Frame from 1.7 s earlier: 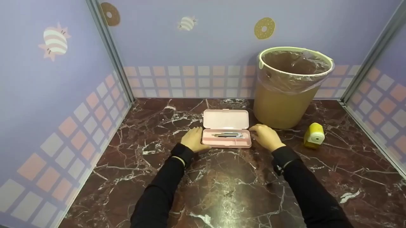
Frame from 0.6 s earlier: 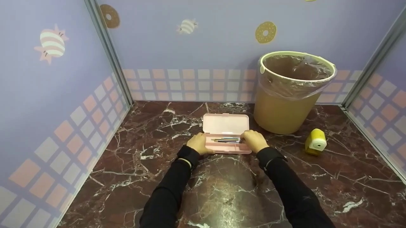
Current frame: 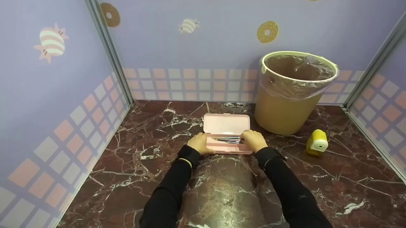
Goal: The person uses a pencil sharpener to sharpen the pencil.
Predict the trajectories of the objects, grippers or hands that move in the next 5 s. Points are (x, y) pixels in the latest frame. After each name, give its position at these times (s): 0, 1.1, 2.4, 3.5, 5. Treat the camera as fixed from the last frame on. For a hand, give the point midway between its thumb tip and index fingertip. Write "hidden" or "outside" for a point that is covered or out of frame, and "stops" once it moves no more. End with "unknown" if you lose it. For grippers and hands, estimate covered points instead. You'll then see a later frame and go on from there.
wooden pencil: (229, 140) (232, 136) (235, 135) (234, 130) (228, 144)
left hand: (209, 143) (209, 143) (218, 135) (236, 140) (218, 142)

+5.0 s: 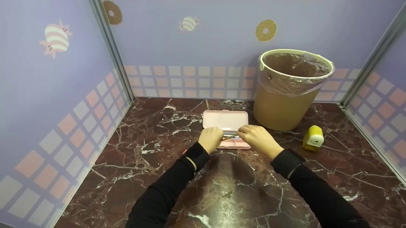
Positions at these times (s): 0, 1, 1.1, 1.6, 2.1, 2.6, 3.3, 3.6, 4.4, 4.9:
yellow hand-crank pencil sharpener: (313, 138) (313, 138) (313, 138) (313, 138) (311, 139) (312, 139) (289, 147) (272, 150) (267, 153) (268, 152)
right hand: (240, 132) (239, 136) (240, 136) (266, 131) (308, 132) (310, 132) (288, 142) (273, 145) (266, 147) (272, 142)

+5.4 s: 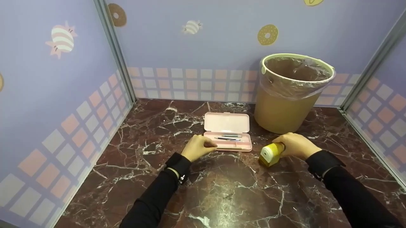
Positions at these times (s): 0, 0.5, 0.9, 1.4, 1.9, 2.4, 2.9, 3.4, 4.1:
wooden pencil: (228, 148) (229, 149) (229, 151) (230, 154) stops
yellow hand-crank pencil sharpener: (271, 155) (262, 157) (257, 159) (253, 161) (252, 161) (250, 161) stops
left hand: (214, 145) (214, 146) (215, 148) (215, 152) (215, 152) (215, 152) (215, 153) (218, 153) (218, 154)
right hand: (272, 150) (267, 157) (262, 158) (258, 160) (257, 160) (255, 160) (254, 160) (252, 160) (250, 160)

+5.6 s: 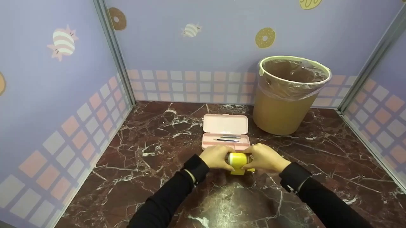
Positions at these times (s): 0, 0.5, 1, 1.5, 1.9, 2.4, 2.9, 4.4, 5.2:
right hand: (240, 161) (237, 163) (237, 163) (244, 166) (246, 169) (246, 172) (249, 173) (248, 148) (247, 152)

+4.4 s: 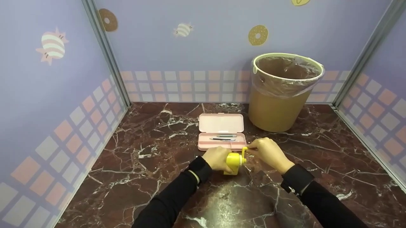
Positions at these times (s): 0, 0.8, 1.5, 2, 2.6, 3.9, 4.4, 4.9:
right hand: (244, 147) (243, 151) (244, 157) (243, 167) (243, 172) (245, 168) (246, 156) (245, 149)

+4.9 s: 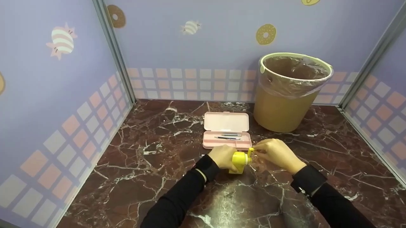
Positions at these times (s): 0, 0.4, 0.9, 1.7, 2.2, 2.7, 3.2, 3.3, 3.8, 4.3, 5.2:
right hand: (250, 148) (250, 146) (250, 147) (252, 148) (251, 155) (250, 163) (248, 167) (248, 168) (250, 172) (252, 173) (254, 170)

